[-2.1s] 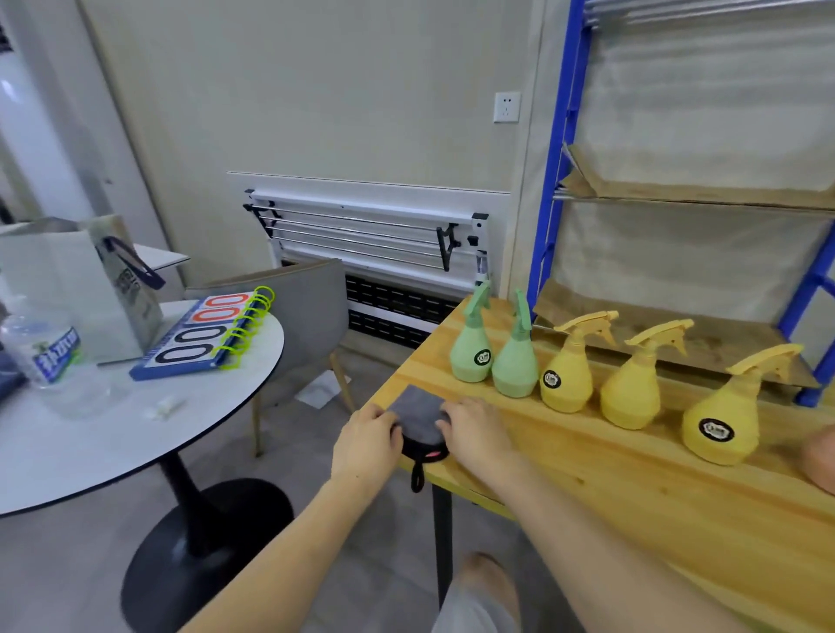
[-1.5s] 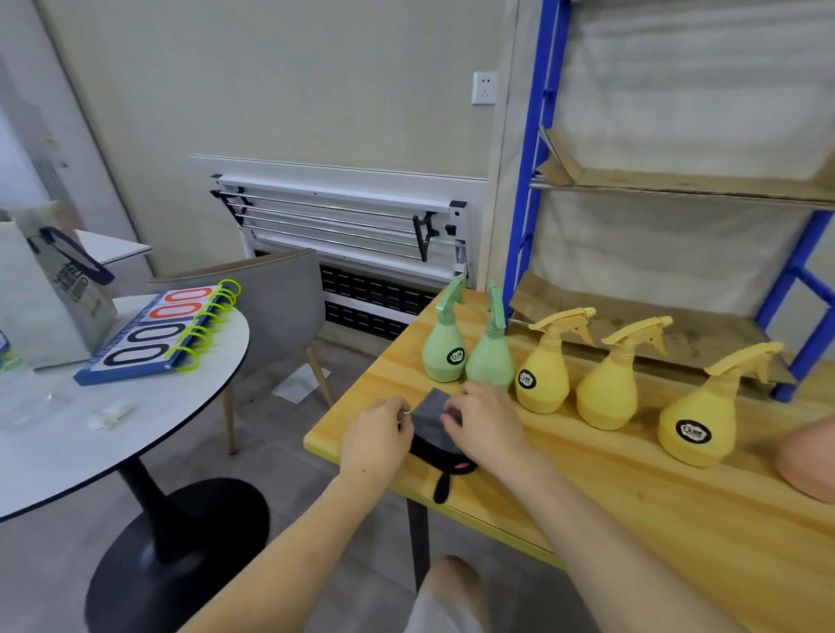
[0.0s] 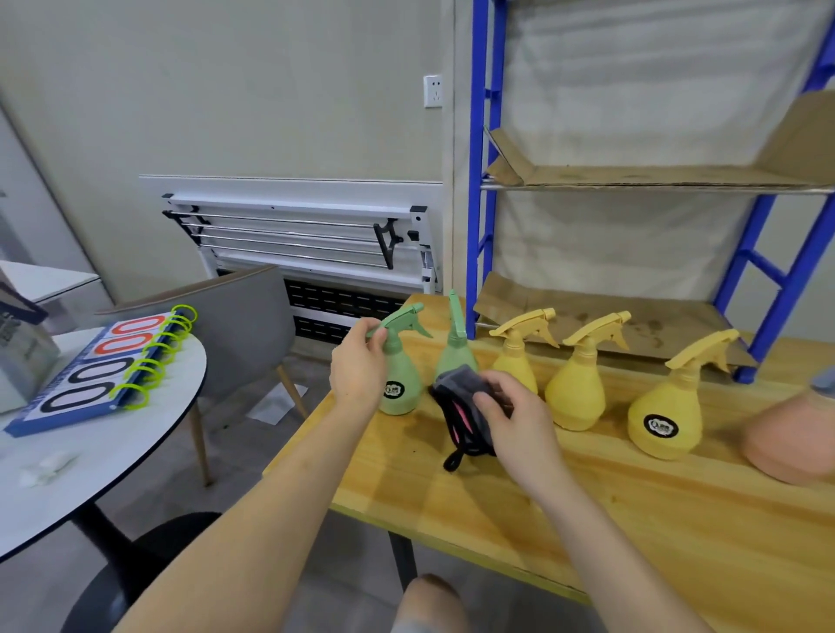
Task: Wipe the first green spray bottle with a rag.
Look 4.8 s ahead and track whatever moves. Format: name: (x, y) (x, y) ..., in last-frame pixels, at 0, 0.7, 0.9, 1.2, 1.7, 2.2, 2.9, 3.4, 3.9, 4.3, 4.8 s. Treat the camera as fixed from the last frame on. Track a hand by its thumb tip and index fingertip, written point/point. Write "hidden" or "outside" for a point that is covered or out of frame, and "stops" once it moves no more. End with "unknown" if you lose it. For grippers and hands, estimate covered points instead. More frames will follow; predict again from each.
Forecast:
gray and pink rag with black trim: (465, 410) (495, 330) (478, 344) (461, 366) (459, 360) (461, 362) (502, 378) (511, 387) (513, 376) (515, 377) (462, 361)
green spray bottle: (398, 372) (446, 419) (449, 418) (448, 420) (447, 419) (447, 418) (448, 416) (456, 415) (463, 411) stops
left hand: (376, 328)/(384, 329) (430, 369)/(435, 367) (434, 371)/(438, 363) (437, 369)/(439, 366) (437, 370)/(434, 371) (437, 369)/(432, 371) (437, 370)/(435, 375) (462, 391)/(440, 377) (467, 396)/(448, 372) (469, 394)/(452, 377) (471, 403)/(455, 379)
right hand: (481, 394)/(470, 379) (527, 324)/(514, 303) (504, 332)/(485, 319) (485, 363)/(454, 344) (457, 366)/(446, 357) (455, 370)/(451, 351) (504, 370)/(496, 346) (515, 367)/(505, 348) (520, 356)/(509, 338) (518, 356)/(508, 338) (473, 361)/(462, 341)

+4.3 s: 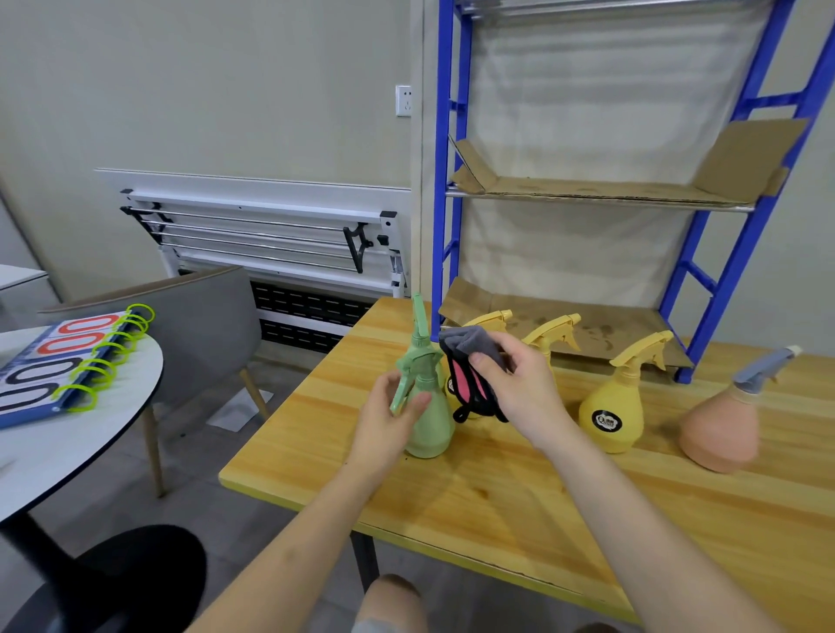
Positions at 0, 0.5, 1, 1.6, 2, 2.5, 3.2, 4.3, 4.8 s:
gray and pink rag with black trim: (471, 372) (421, 356) (440, 367) (460, 399) (444, 417) (442, 423) (452, 431) (455, 438) (453, 454)
left hand: (429, 391)/(414, 375) (432, 400)/(417, 377) (431, 403)/(419, 380) (428, 405)/(417, 380) (424, 403)/(418, 381) (422, 405)/(420, 382) (421, 411)/(423, 391) (428, 404)/(425, 387) (423, 398)/(420, 377)
right hand: (475, 353)/(466, 335) (433, 357)/(423, 338) (451, 364)/(440, 348) (469, 392)/(455, 377) (450, 404)/(438, 383) (448, 397)/(435, 385) (454, 407)/(444, 394) (459, 416)/(441, 408) (459, 437)/(448, 409)

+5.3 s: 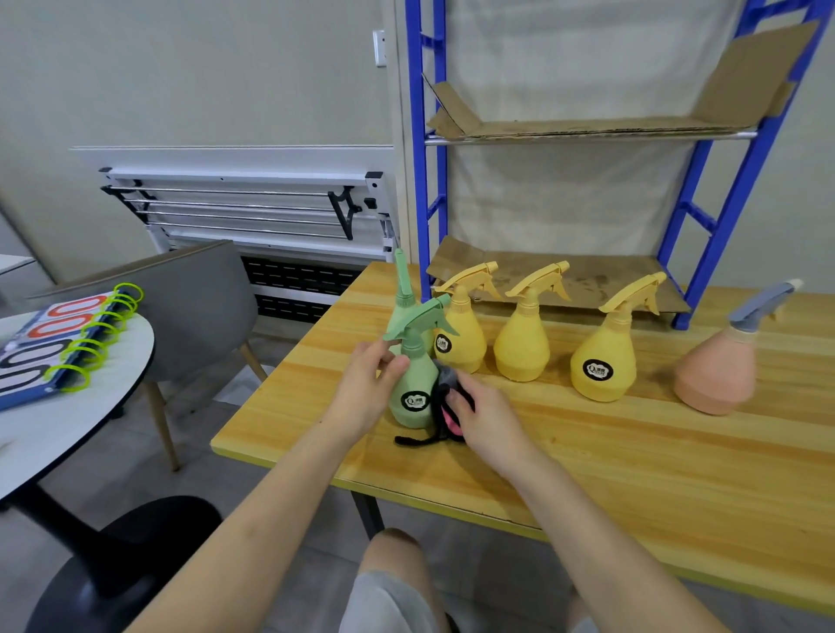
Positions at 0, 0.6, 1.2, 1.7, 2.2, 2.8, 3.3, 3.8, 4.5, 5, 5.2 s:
gray and pink rag with black trim: (445, 406) (443, 401) (433, 380) (426, 380) (442, 374) (452, 378) (456, 404) (447, 405) (451, 403) (445, 392) (450, 385)
left hand: (404, 358)/(407, 351) (402, 359)/(404, 342) (404, 362)/(407, 344) (410, 368)/(416, 348) (414, 363)/(414, 347) (417, 363)/(413, 346) (414, 363)/(410, 343) (407, 369)/(406, 353) (401, 376)/(404, 353) (415, 373)/(413, 353) (413, 369)/(412, 345)
right hand: (448, 388)/(432, 381) (449, 381)/(432, 380) (449, 357)/(439, 344) (441, 358)/(435, 339) (453, 351)/(449, 332) (467, 355)/(456, 334) (462, 384)/(447, 388) (453, 389)/(438, 388) (456, 379)/(437, 372) (452, 371)/(435, 361) (458, 362)/(440, 351)

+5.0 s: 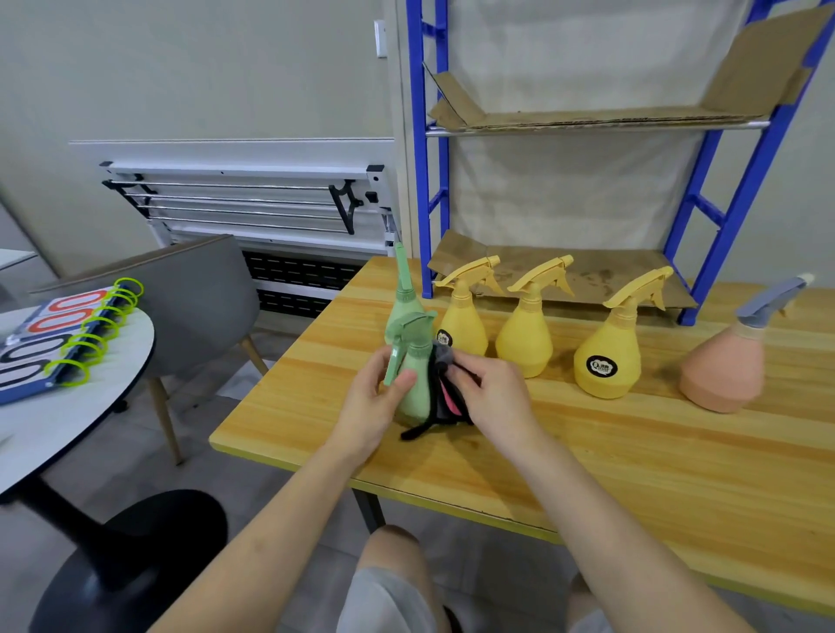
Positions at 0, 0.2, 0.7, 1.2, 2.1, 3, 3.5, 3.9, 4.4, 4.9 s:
gray and pink rag with black trim: (445, 389) (450, 382) (455, 408) (448, 391) (456, 410) (466, 396) (459, 374) (472, 378) (456, 377) (463, 390)
green spray bottle: (415, 375) (417, 376) (417, 376) (417, 375) (418, 378) (432, 336) (437, 311) (441, 321) (431, 321) (426, 328)
left hand: (414, 369)/(413, 348) (412, 365)/(411, 341) (402, 370)/(406, 348) (406, 372)/(404, 347) (421, 370)/(409, 338) (403, 306)/(429, 302) (416, 285)/(430, 275) (443, 300)/(427, 279) (418, 304)/(433, 287) (416, 307)/(421, 289)
right hand: (453, 367)/(435, 357) (458, 358)/(440, 347) (459, 383)/(447, 390) (453, 370)/(435, 362) (460, 390)/(453, 396) (486, 354)/(461, 343) (469, 361)/(484, 318) (492, 337)/(466, 323) (463, 360)/(473, 320) (480, 345)/(455, 334)

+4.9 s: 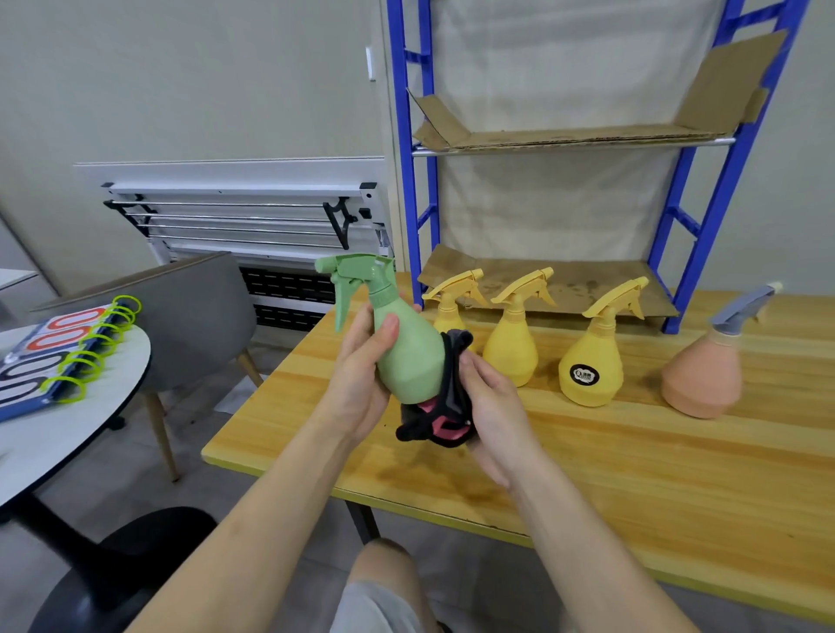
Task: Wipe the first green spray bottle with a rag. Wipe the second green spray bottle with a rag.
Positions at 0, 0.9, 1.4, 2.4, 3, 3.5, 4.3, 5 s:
gray and pink rag with black trim: (446, 399) (452, 401) (444, 371) (445, 359) (457, 365) (449, 355) (430, 333) (424, 335)
green spray bottle: (404, 339) (350, 348) (335, 331) (326, 314) stops
green spray bottle: (382, 318) (382, 318) (382, 318) (382, 318) (396, 328) (373, 367) (402, 393) (407, 397)
left hand: (399, 319)/(405, 303) (368, 326)/(360, 310) (348, 326)/(341, 322) (359, 307)/(352, 306) (389, 289)/(385, 284) (370, 323)/(373, 311) (424, 378)/(421, 355) (428, 382)/(416, 358)
right hand: (462, 356)/(438, 345) (458, 379)/(463, 351) (448, 357)/(449, 327) (450, 339)/(449, 310) (463, 349)/(460, 320) (455, 347)/(458, 315) (441, 350)/(440, 321) (435, 346)/(430, 324)

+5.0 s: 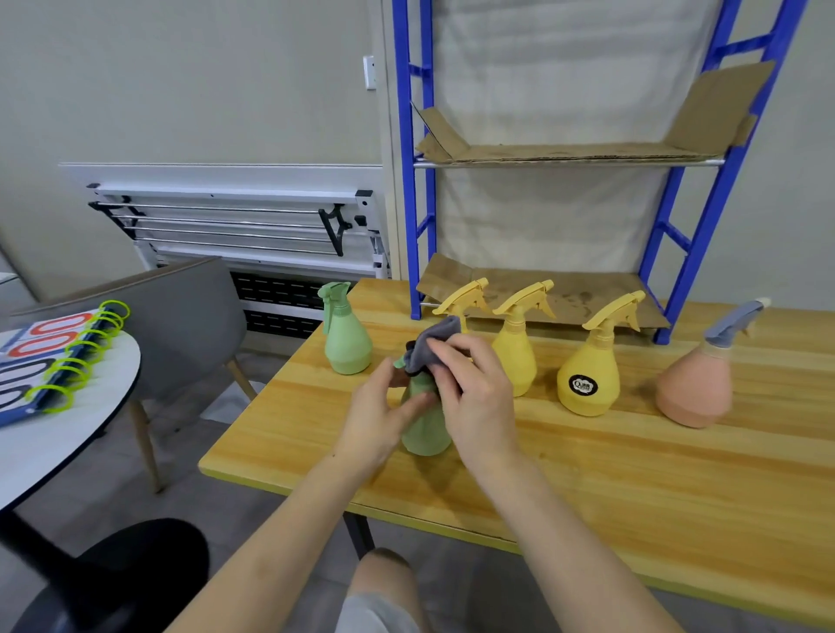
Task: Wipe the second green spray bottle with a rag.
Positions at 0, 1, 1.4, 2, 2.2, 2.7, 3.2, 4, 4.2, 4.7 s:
gray and pink rag with black trim: (431, 346) (433, 348) (477, 383) (483, 376) (483, 376) (432, 336) (438, 354) (456, 384) (465, 421) (468, 417)
green spray bottle: (425, 411) (426, 411) (424, 398) (431, 395) (432, 395) (436, 395) (437, 396) (436, 391) (434, 391) (435, 398)
left hand: (432, 392)/(420, 369) (434, 391)/(423, 371) (426, 387)/(420, 362) (431, 380)/(420, 349) (442, 386)/(424, 359) (444, 390)/(432, 361) (447, 396)/(431, 364) (437, 391)/(427, 361) (431, 390)/(423, 360) (424, 398)/(420, 374)
right hand: (441, 358)/(437, 335) (442, 365)/(438, 342) (485, 378)/(485, 353) (491, 360)/(490, 335) (491, 359)/(490, 334) (443, 355)/(434, 336) (455, 356)/(446, 337) (462, 374)/(454, 347) (464, 409)/(451, 397) (468, 404)/(452, 395)

